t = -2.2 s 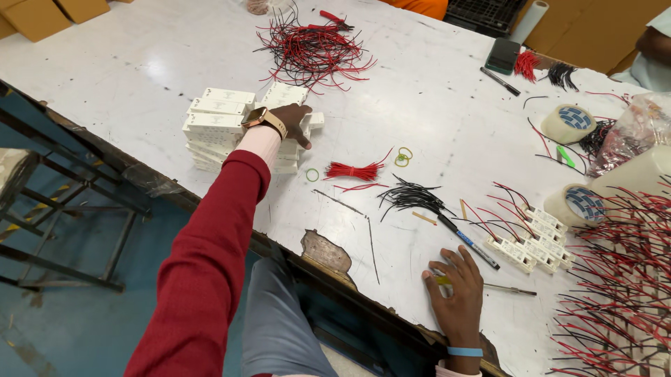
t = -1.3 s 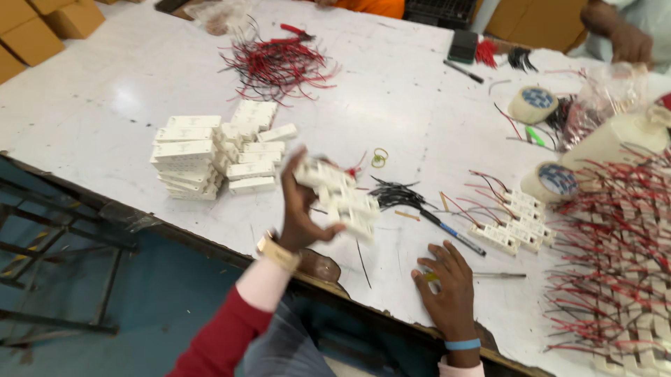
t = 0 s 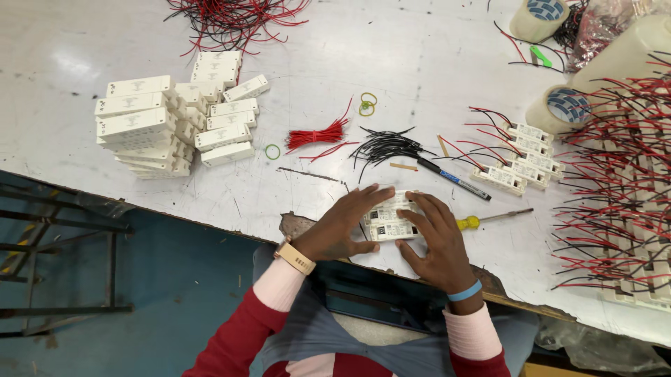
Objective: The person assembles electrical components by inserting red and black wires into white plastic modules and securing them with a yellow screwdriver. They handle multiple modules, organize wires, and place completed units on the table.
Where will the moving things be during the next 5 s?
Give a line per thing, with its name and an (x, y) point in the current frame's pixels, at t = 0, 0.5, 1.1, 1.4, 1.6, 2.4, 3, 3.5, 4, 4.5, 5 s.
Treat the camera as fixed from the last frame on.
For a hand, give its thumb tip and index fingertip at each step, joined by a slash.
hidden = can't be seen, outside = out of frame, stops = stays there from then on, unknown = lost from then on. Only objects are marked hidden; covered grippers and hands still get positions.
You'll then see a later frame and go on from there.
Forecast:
yellow-handled screwdriver: (486, 219) (486, 219) (486, 219) (482, 214) (481, 225) (428, 165) (421, 165) (422, 167) (427, 171) (496, 199) (430, 195)
short red wire: hidden hidden (358, 181) (374, 204) (366, 197) (372, 194) (375, 196) (376, 198) (385, 199) (366, 196) (363, 194)
short red wire: hidden hidden hidden hidden hidden hidden hidden hidden hidden (370, 187) (368, 217)
left hand: (379, 248)/(389, 191) (329, 165)/(327, 163) (350, 182)/(352, 179) (378, 206)/(378, 196) (375, 202)/(374, 190) (372, 198)/(368, 197) (375, 200)/(371, 199) (376, 202)/(372, 201) (383, 205)/(381, 202) (362, 198)/(364, 188) (360, 220)/(366, 210)
right hand: (398, 242)/(399, 212) (393, 248)/(396, 217) (581, 226)/(617, 204) (475, 229)/(476, 208) (468, 230)/(472, 208) (428, 130)/(432, 159) (412, 135)/(425, 167) (409, 137)/(421, 166) (413, 142)/(425, 171) (528, 180)/(496, 199) (433, 162)/(434, 194)

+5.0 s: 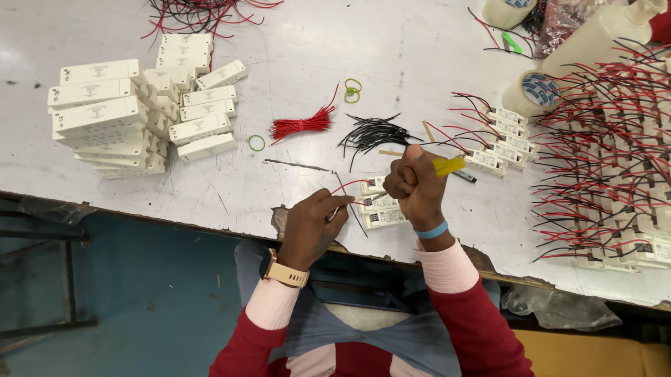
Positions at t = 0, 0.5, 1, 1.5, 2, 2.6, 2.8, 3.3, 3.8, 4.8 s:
yellow-handled screwdriver: (417, 180) (413, 167) (407, 165) (406, 163) (407, 165) (460, 230) (460, 240) (459, 252) (460, 252) (479, 213)
white plastic module: (382, 202) (382, 202) (382, 202) (382, 202) (382, 202) (382, 202) (382, 202) (405, 205) (409, 204) (402, 193)
short red wire: (350, 203) (354, 195) (353, 192) (356, 191) (354, 195) (364, 184) stops
short black wire: hidden hidden hidden hidden hidden hidden hidden hidden (406, 95) (355, 195)
left hand: (346, 208)/(352, 198) (350, 200)/(349, 194) (351, 195)/(350, 190) (354, 197)/(352, 191) (356, 199)/(353, 194) (363, 142)/(359, 132) (385, 137)/(383, 131) (377, 127)/(378, 123) (398, 99)/(406, 92) (360, 195)/(361, 187)
right hand: (420, 147)/(420, 179) (411, 137)/(415, 168) (400, 139)/(407, 173) (398, 141)/(400, 163) (400, 140)/(407, 168) (429, 208)/(438, 218) (431, 218)/(442, 221) (435, 225)/(443, 227) (438, 225)/(445, 226) (466, 198)/(464, 218)

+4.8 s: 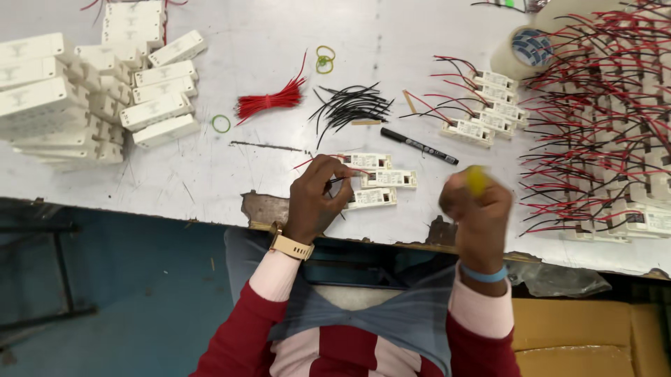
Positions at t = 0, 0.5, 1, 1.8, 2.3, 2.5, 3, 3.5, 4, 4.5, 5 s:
yellow-handled screwdriver: (469, 197) (403, 157) (412, 151) (422, 141) (416, 150) (414, 150) (442, 132) (386, 125) (387, 119) (378, 121) (399, 127)
short black wire: (338, 181) (338, 183) (335, 187) (362, 176) (365, 174) (366, 176) (337, 171) stops
short black wire: hidden hidden hidden hidden hidden hidden (293, 146) (345, 157) (347, 155) (349, 157) (337, 166)
left hand: (345, 180)/(345, 172) (343, 190)/(343, 179) (345, 190)/(344, 185) (369, 181)/(368, 176) (370, 180)/(369, 175) (371, 181)/(372, 176) (293, 152)/(294, 144) (345, 156)/(342, 157) (346, 158)/(342, 156) (347, 160)/(344, 158) (345, 165)/(344, 160)
right hand: (455, 180)/(453, 201) (415, 128)/(406, 164) (427, 116)/(419, 152) (429, 106)/(428, 144) (415, 127)/(415, 160) (416, 126)/(414, 157) (484, 99)/(450, 137) (400, 87)/(396, 126) (400, 86)/(396, 124) (382, 95)/(385, 130) (422, 90)/(404, 125)

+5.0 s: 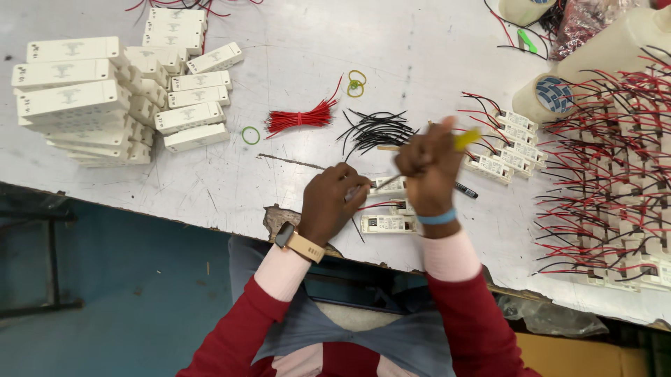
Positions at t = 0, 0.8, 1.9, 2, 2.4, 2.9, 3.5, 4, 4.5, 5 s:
yellow-handled screwdriver: (430, 161) (442, 227) (469, 203) stops
white plastic module: (388, 185) (388, 185) (381, 188) (380, 185) (397, 181) (559, 137) (546, 117) (537, 117) (553, 122) (553, 122)
white plastic module: (405, 207) (391, 202) (384, 203) (382, 200) (397, 198) (541, 143) (532, 129) (527, 130) (547, 138) (547, 138)
short black wire: (359, 190) (343, 192) hidden hidden hidden hidden hidden hidden hidden hidden
left hand: (366, 189)/(366, 184) (319, 164)/(324, 160) (358, 199)/(361, 192) (357, 196)/(357, 189) (356, 192)/(349, 191) (354, 190)/(349, 189) (356, 189)/(350, 187) (357, 189)/(349, 186) (348, 194)/(343, 192) (360, 138)/(369, 131)
right hand: (455, 127)/(432, 158) (401, 206)/(408, 194) (372, 210)/(371, 172) (374, 213)/(373, 173) (394, 210)/(399, 171) (524, 150)/(568, 126) (517, 134)/(546, 101) (531, 137)/(531, 99) (436, 210)/(439, 186) (436, 208)/(438, 188)

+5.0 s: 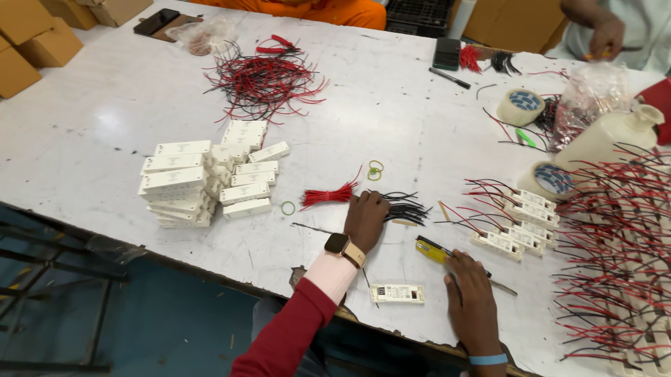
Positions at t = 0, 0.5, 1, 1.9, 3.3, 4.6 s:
yellow-handled screwdriver: (461, 264) (461, 264) (461, 264) (468, 282) (488, 266) (428, 248)
short black wire: hidden (385, 196) (370, 261) (383, 274) stops
left hand: (380, 215)/(387, 210) (393, 210)/(393, 205) (367, 265)/(367, 257) (382, 279)/(380, 275) (383, 283)/(379, 280) (384, 282)/(378, 281)
right hand: (448, 276)/(448, 258) (447, 278)/(447, 259) (448, 283)/(450, 265) (453, 287)/(447, 268) (503, 265)/(488, 283) (423, 246)/(439, 271)

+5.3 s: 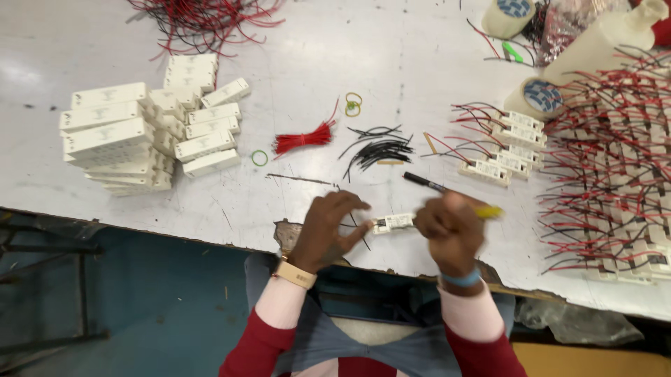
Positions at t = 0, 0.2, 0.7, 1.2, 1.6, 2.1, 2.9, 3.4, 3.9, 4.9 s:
yellow-handled screwdriver: (454, 218) (483, 238) (426, 234) (414, 223) (415, 222) (416, 223) (412, 225) (447, 204) (417, 218) (415, 185)
white plastic module: (397, 222) (397, 222) (389, 222) (383, 218) (384, 218) stops
short red wire: hidden hidden (334, 119) (302, 105) (300, 109) (309, 111) (325, 160) (351, 202) (354, 204) (359, 219)
left hand: (366, 227)/(364, 211) (320, 151)/(316, 136) (324, 130)/(321, 128) (304, 118)/(300, 116) (309, 110)/(299, 114) (311, 116)/(300, 115) (332, 155)/(334, 150) (346, 206)/(354, 194) (358, 211)/(353, 196) (362, 222)/(357, 220)
right hand: (458, 195)/(458, 223) (476, 215)/(480, 244) (382, 221)/(390, 205) (367, 211)/(381, 211) (366, 210)/(382, 211) (367, 210)/(382, 210) (363, 213)/(378, 212) (401, 185)/(407, 195) (374, 204)/(378, 201) (423, 153)/(425, 192)

